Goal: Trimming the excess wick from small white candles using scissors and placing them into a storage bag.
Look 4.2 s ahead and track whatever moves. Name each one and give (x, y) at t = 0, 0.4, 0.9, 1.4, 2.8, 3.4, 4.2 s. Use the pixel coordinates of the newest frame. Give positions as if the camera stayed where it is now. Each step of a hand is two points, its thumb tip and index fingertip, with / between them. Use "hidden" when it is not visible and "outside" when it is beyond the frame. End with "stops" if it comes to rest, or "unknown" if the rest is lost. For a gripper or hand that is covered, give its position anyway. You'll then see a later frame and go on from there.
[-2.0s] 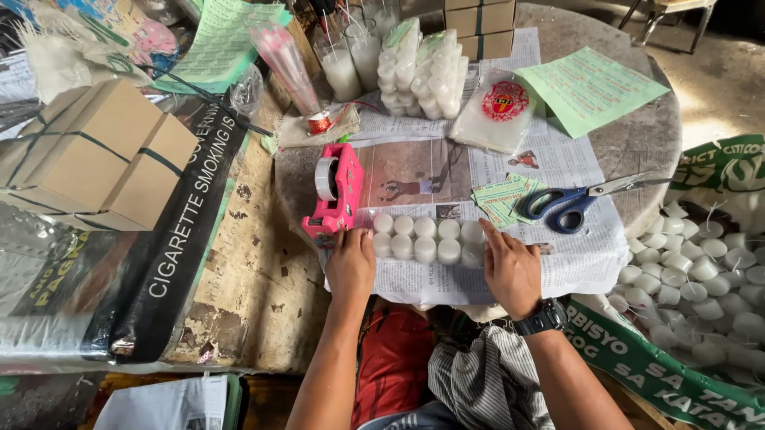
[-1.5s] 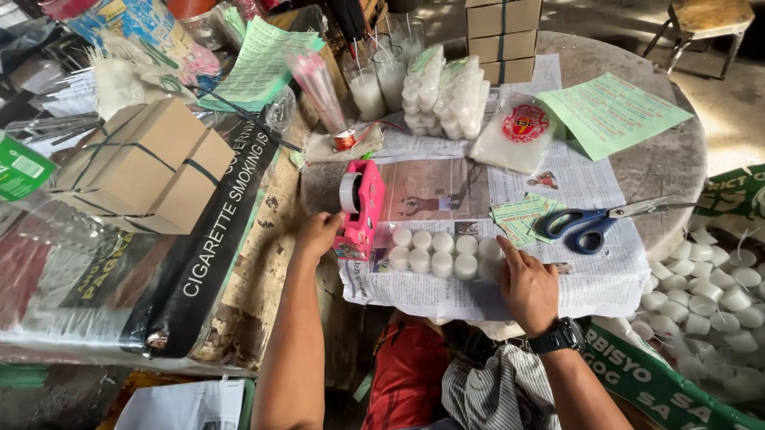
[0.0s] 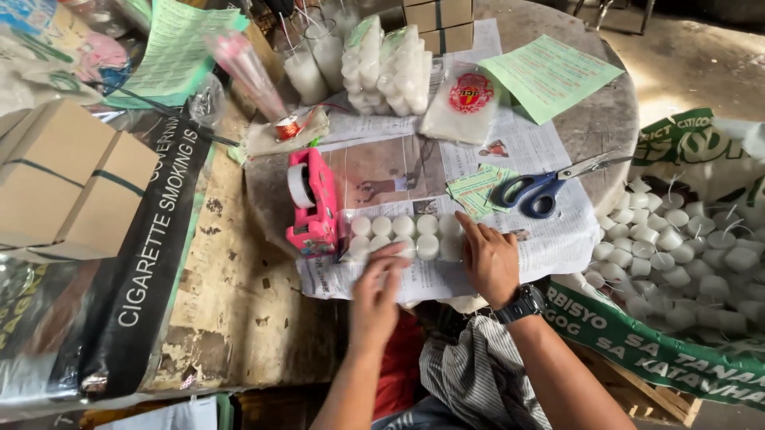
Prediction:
left hand: (398, 265)/(409, 264) (447, 235)/(454, 233) (447, 235)/(441, 231) (451, 229)/(444, 226) (459, 290)/(449, 237) (464, 287)/(446, 238) (300, 213)/(298, 228)

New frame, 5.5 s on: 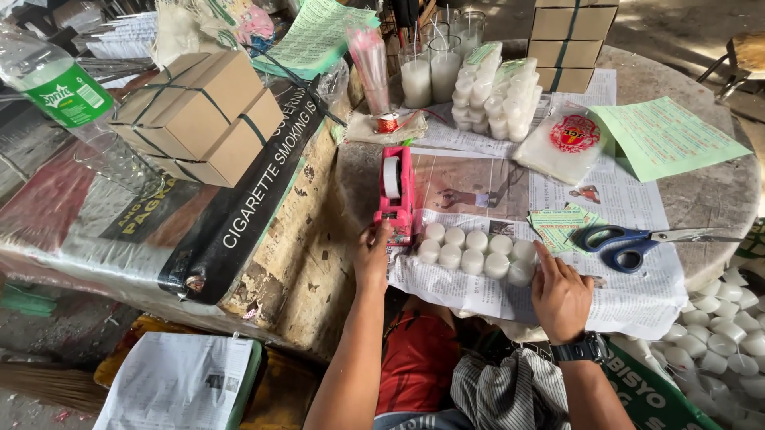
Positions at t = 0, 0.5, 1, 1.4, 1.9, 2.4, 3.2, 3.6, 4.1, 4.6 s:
left hand: (391, 221)/(392, 231) (385, 238)/(382, 241) (437, 261)/(446, 259) (435, 253)/(440, 247) (436, 245)/(429, 244) (442, 261)/(446, 241) (439, 259)/(430, 226) (390, 203)/(379, 213) (371, 201)/(367, 187) (399, 232)/(400, 233)

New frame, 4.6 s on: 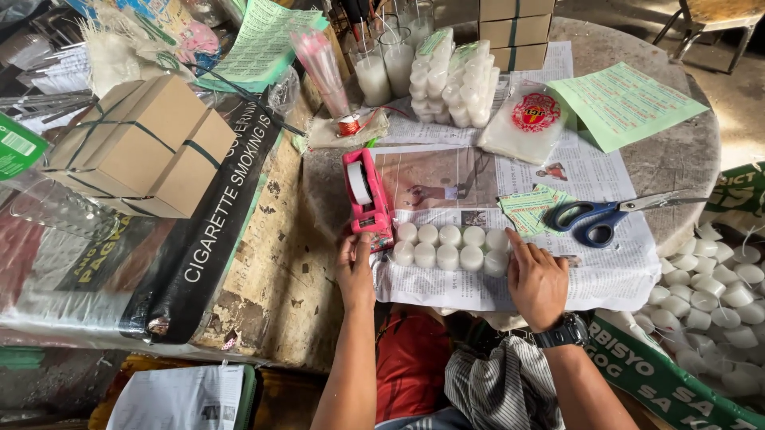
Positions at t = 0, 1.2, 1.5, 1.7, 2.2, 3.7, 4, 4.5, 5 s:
clear plastic pack of small white candles: (449, 247) (463, 246) (463, 246) (463, 247) (462, 248) (448, 250) (447, 249) (469, 222) (466, 224)
left hand: (367, 237)/(368, 238) (447, 254)/(449, 253) (450, 254)/(449, 248) (447, 248)/(447, 246) (453, 244)/(443, 242) (509, 310)/(484, 256) (457, 308)/(424, 257) (455, 229)/(439, 198) (432, 301)/(427, 276)
right hand: (517, 258)/(507, 231) (516, 257)/(510, 231) (517, 259)/(510, 230) (518, 258)/(510, 230) (517, 259)/(508, 229) (516, 262)/(506, 232) (514, 259)/(509, 230) (513, 274)/(511, 255) (490, 287)/(493, 255)

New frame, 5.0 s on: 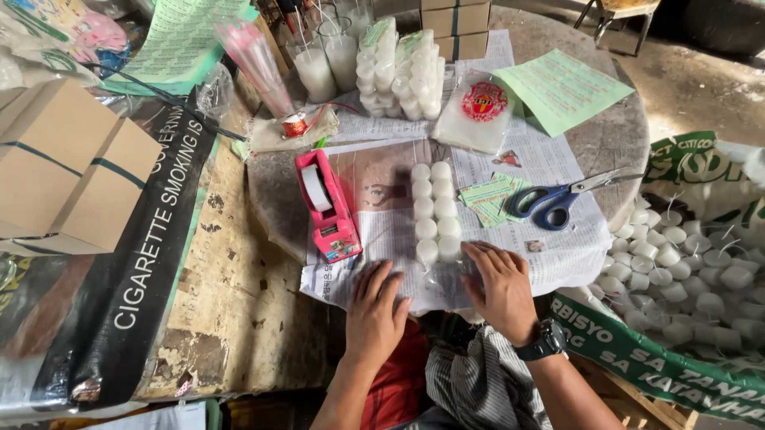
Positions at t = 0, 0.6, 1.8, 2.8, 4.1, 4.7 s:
left hand: (409, 300)/(401, 275) (422, 274)/(424, 263) (430, 257)/(426, 256) (432, 256)/(426, 257) (436, 252)/(430, 252) (442, 262)/(438, 260)
right hand: (466, 277)/(465, 245) (440, 302)/(444, 256) (447, 281)/(458, 251) (438, 264)/(444, 247) (445, 252)/(450, 245) (452, 256)/(450, 255)

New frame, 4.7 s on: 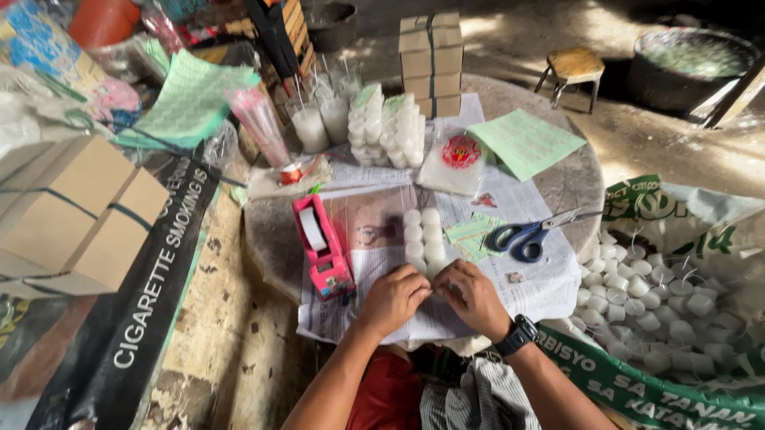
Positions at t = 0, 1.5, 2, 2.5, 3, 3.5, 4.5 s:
clear plastic pack of small white candles: (424, 245) (424, 254) (426, 255) (427, 260) (425, 263) (432, 267) (428, 269)
left hand: (429, 292)/(425, 291) (423, 298)/(414, 296) (419, 307)/(426, 294) (405, 324)/(400, 295) (402, 315)/(395, 295) (314, 247)/(316, 248) (336, 304)/(340, 304)
right hand: (437, 287)/(436, 285) (441, 304)/(429, 300) (442, 308)/(434, 296) (440, 312)/(433, 299) (440, 317)/(436, 302) stops

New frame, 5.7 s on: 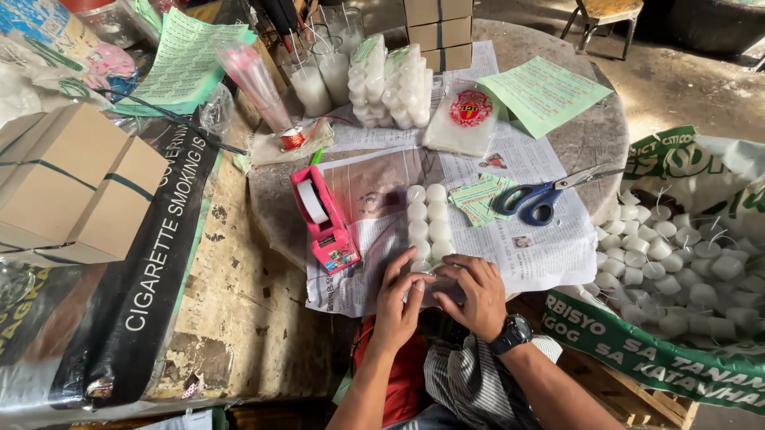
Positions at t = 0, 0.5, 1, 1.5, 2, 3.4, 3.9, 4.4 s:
left hand: (419, 281)/(433, 279) (425, 280)/(430, 272) (432, 275)/(424, 271) (433, 263)/(423, 264) (432, 256)/(420, 262) (427, 292)/(407, 254) (372, 316)/(359, 295) (327, 310)/(328, 303)
right hand: (433, 293)/(438, 271) (435, 279)/(439, 273) (437, 278)/(440, 273) (435, 279)/(441, 273) (436, 278)/(445, 266) (439, 284)/(429, 260) (442, 278)/(442, 239) (445, 282)/(442, 248)

